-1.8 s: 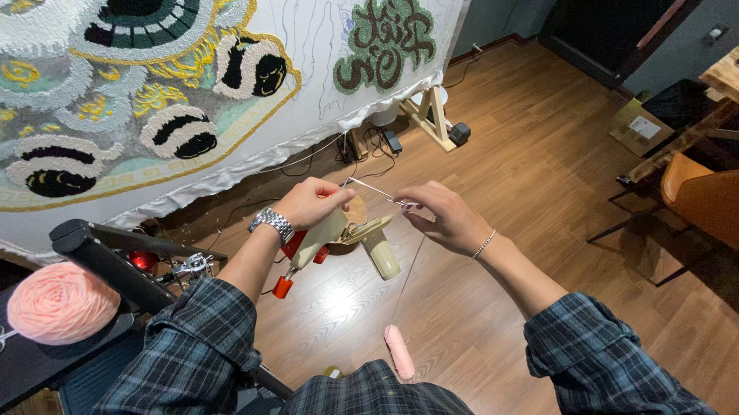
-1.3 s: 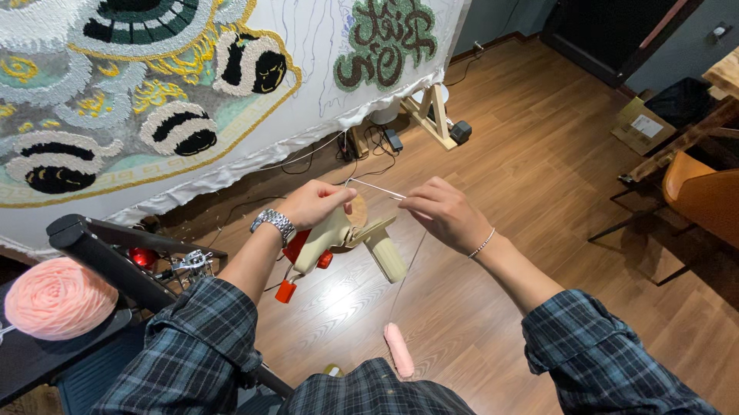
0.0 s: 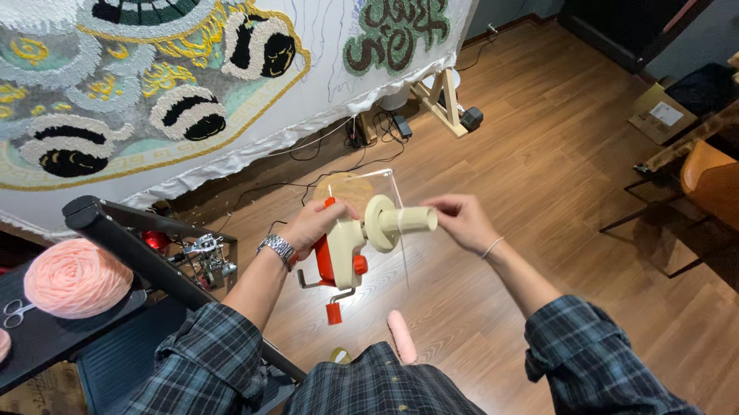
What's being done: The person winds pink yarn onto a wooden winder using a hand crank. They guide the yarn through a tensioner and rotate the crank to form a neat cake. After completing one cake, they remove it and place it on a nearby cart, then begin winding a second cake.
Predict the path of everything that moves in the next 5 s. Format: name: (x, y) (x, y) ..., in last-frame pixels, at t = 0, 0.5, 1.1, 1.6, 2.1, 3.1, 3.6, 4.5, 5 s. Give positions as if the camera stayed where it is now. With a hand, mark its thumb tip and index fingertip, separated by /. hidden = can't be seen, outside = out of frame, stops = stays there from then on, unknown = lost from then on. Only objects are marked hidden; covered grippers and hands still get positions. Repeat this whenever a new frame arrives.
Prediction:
cream and red yarn winder: (348, 246) (344, 248) (352, 241) (349, 258) (348, 249) (357, 251) (385, 257) (401, 261) (404, 261)
left hand: (348, 211)/(356, 218) (348, 212)/(355, 223) (344, 207)/(361, 213) (360, 225)/(368, 235) (345, 212)/(356, 220) (346, 217)/(361, 219) (376, 232)/(383, 232) (397, 244)/(398, 238) (397, 241)/(399, 237)
right hand: (426, 210)/(420, 205) (402, 248)/(397, 233) (421, 230)/(418, 236) (414, 226)/(412, 231) (409, 247)/(408, 242) (409, 241)/(409, 235) (412, 213)/(414, 208) (412, 213)/(417, 199) (414, 211)/(421, 202)

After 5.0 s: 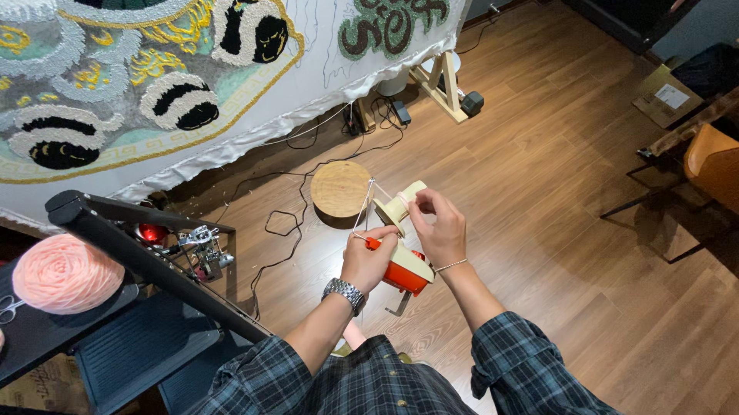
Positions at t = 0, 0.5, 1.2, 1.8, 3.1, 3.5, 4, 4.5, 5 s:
cream and red yarn winder: (402, 256) (401, 255) (405, 247) (408, 246) (405, 237) (407, 240) (401, 235) (387, 241) (364, 215)
left hand: (395, 236)/(397, 231) (399, 242)/(398, 234) (399, 232)/(400, 225) (405, 230)/(406, 222) (396, 219)/(401, 211) (402, 222)/(405, 212) (390, 213)/(400, 210) (385, 226)/(378, 214) (349, 192)/(356, 193)
right hand: (412, 205)/(419, 195) (407, 209)/(413, 197) (417, 198)/(422, 192) (415, 198)/(419, 196) (422, 184)/(422, 181) (420, 191)/(420, 183) (423, 181)/(450, 160) (420, 194)/(427, 169) (408, 220)/(397, 234)

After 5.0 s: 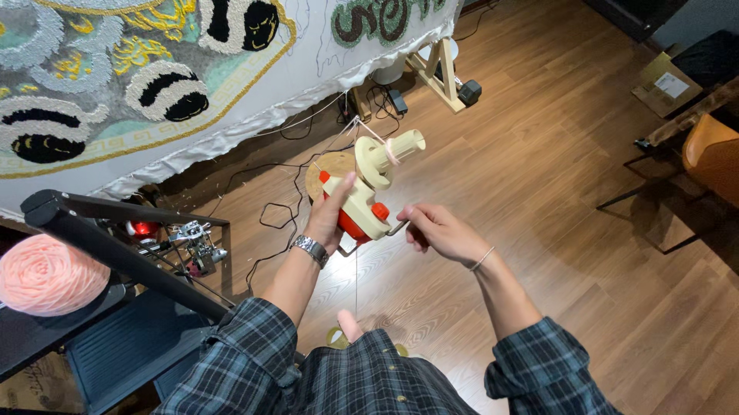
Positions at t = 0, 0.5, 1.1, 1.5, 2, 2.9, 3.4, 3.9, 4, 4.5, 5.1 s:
cream and red yarn winder: (364, 202) (403, 199) (388, 184) (383, 179) (382, 183) (397, 181) (393, 187) (393, 180) (396, 182) (405, 170) (403, 162)
left hand: (348, 179)/(355, 180) (396, 180)/(391, 172) (386, 171)/(370, 171) (376, 164)/(356, 168) (375, 169)/(357, 170) (393, 170)/(369, 165) (386, 174)/(367, 170) (386, 167)/(367, 162) (390, 170)/(371, 166) (403, 157)/(380, 157) (398, 150)/(375, 150)
right hand: (408, 207)/(397, 222) (400, 205)/(392, 194) (457, 189)/(438, 200) (449, 185)/(442, 186) (405, 233)/(406, 225) (454, 194)/(458, 190) (427, 213)/(431, 209) (408, 237)/(411, 231) (430, 212)/(433, 209) (418, 237)/(425, 234) (421, 230)/(426, 230)

